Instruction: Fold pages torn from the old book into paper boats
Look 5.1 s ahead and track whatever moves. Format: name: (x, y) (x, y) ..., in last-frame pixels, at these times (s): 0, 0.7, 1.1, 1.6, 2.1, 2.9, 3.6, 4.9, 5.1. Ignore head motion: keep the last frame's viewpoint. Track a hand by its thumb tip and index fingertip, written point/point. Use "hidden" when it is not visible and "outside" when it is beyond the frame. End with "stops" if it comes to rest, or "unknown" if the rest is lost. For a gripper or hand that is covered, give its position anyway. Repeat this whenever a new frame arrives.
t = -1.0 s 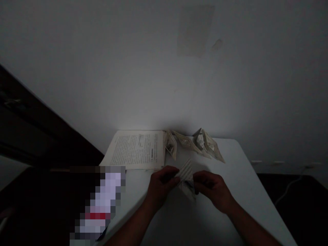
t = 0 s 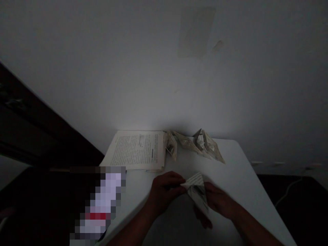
folded book page (paper boat in progress): (197, 189) (189, 178) (187, 179) (187, 182) (189, 189) (187, 196) (185, 196) (189, 199) (191, 199)
left hand: (186, 191)/(187, 185) (178, 175)/(181, 179) (179, 175)/(181, 182) (180, 179)/(179, 175) unknown

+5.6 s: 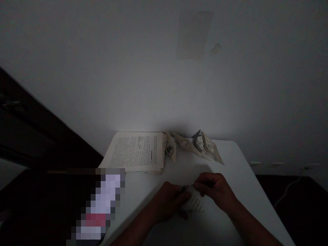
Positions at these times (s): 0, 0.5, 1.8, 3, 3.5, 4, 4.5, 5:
folded book page (paper boat in progress): (193, 199) (191, 189) (186, 186) (193, 192) (192, 190) (189, 187) (188, 183) (183, 178)
left hand: (189, 192)/(189, 207) (188, 187)/(187, 198) (187, 194)/(185, 179) (190, 191)/(186, 206) (190, 191)/(184, 202) (186, 186)/(181, 202) (184, 184)/(179, 200) (180, 179)/(178, 196)
right hand: (194, 186)/(196, 189) (198, 179)/(199, 182) (195, 181)/(196, 183) (193, 184)/(196, 193) (191, 187)/(192, 195) (188, 191)/(188, 196) (188, 194)/(187, 206) (189, 192)/(195, 208)

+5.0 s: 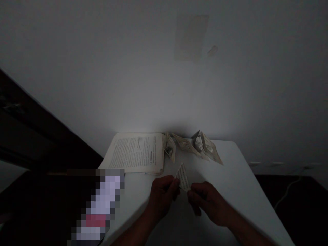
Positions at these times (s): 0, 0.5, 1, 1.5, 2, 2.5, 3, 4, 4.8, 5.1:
folded book page (paper boat in progress): (182, 178) (184, 185) (186, 187) (188, 185) (188, 185) (188, 200) (192, 195) (187, 196) (186, 199) (191, 197)
left hand: (179, 180)/(177, 197) (178, 182)/(183, 174) (181, 185)/(181, 182) (183, 184)/(185, 194) (181, 184)/(185, 191) (190, 205)/(194, 210) (190, 202)/(193, 213) (196, 211)/(196, 207) (199, 229)/(195, 215) (198, 217)/(199, 217)
right hand: (188, 192)/(194, 209) (196, 191)/(190, 203) (196, 185)/(196, 203) (198, 178)/(196, 193) (196, 179)/(197, 190) (191, 192)/(194, 205) (195, 183)/(198, 198) (190, 186)/(197, 201) (188, 186)/(196, 202) (193, 182)/(198, 197)

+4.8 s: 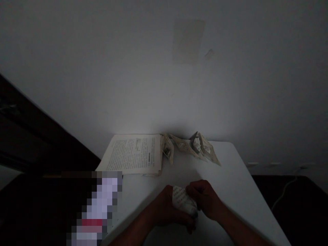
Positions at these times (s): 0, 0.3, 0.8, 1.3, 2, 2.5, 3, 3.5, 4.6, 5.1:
folded book page (paper boat in progress): (183, 200) (189, 198) (190, 198) (186, 184) (184, 196) (185, 198) (185, 198) (185, 192) (183, 179) (182, 182)
left hand: (196, 230)/(193, 216) (196, 218)/(197, 218) (189, 211)/(192, 230) (187, 193)/(189, 214) (184, 187)/(183, 191) (184, 186)/(182, 193) (180, 184)/(180, 189) (174, 180)/(175, 182) (161, 175)/(162, 178) (162, 180)/(163, 182)
right hand: (186, 187)/(194, 203) (191, 183)/(196, 198) (192, 182)/(195, 196) (197, 183)/(197, 192) (187, 190)/(190, 196) (185, 187)/(187, 195) (189, 185)/(191, 191) (194, 181)/(193, 185) (201, 174)/(203, 181) (200, 178)/(196, 173)

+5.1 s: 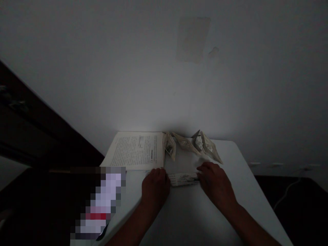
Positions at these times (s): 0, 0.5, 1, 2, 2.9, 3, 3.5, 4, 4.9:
folded book page (paper boat in progress): (183, 179) (186, 180) (190, 190) (191, 184) (193, 189) (193, 189) (191, 191) (194, 196) (197, 201)
left hand: (164, 176)/(165, 178) (172, 182)/(181, 179) (189, 192)/(186, 198) (193, 180)/(184, 188) (191, 178)/(186, 189) (191, 178)/(185, 189) (190, 176)/(178, 185) (189, 175)/(187, 184) (189, 175)/(194, 174)
right hand: (202, 175)/(198, 171) (199, 185)/(193, 178) (198, 174)/(198, 181) (194, 181)/(196, 185) (195, 181)/(197, 186) (194, 182)/(198, 186) (193, 182)/(196, 187) (193, 185)/(198, 190) (194, 187)/(200, 192)

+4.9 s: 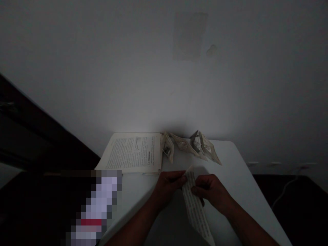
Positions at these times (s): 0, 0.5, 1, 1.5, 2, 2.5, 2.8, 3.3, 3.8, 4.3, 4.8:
folded book page (paper boat in progress): (195, 206) (195, 210) (196, 211) (195, 210) (195, 208) (195, 199) (192, 192) (194, 187) (194, 176) (195, 173) (199, 169)
left hand: (187, 178)/(192, 176) (190, 182)/(190, 185) (187, 179)/(189, 175) (189, 180)/(187, 175) (183, 172)/(184, 170) (189, 178)/(188, 190) (188, 177)/(185, 189) (191, 183)/(185, 194) (193, 183)/(186, 188) (193, 183)/(192, 189) (199, 191)/(193, 192)
right hand: (192, 190)/(198, 195) (190, 196)/(198, 198) (191, 197)/(199, 199) (190, 198)/(198, 199) (191, 196)/(199, 199) (192, 185)/(196, 192) (193, 185)/(195, 190) (194, 182)/(199, 188) (195, 179)/(199, 186) (195, 176)/(202, 185) (198, 174)/(203, 182)

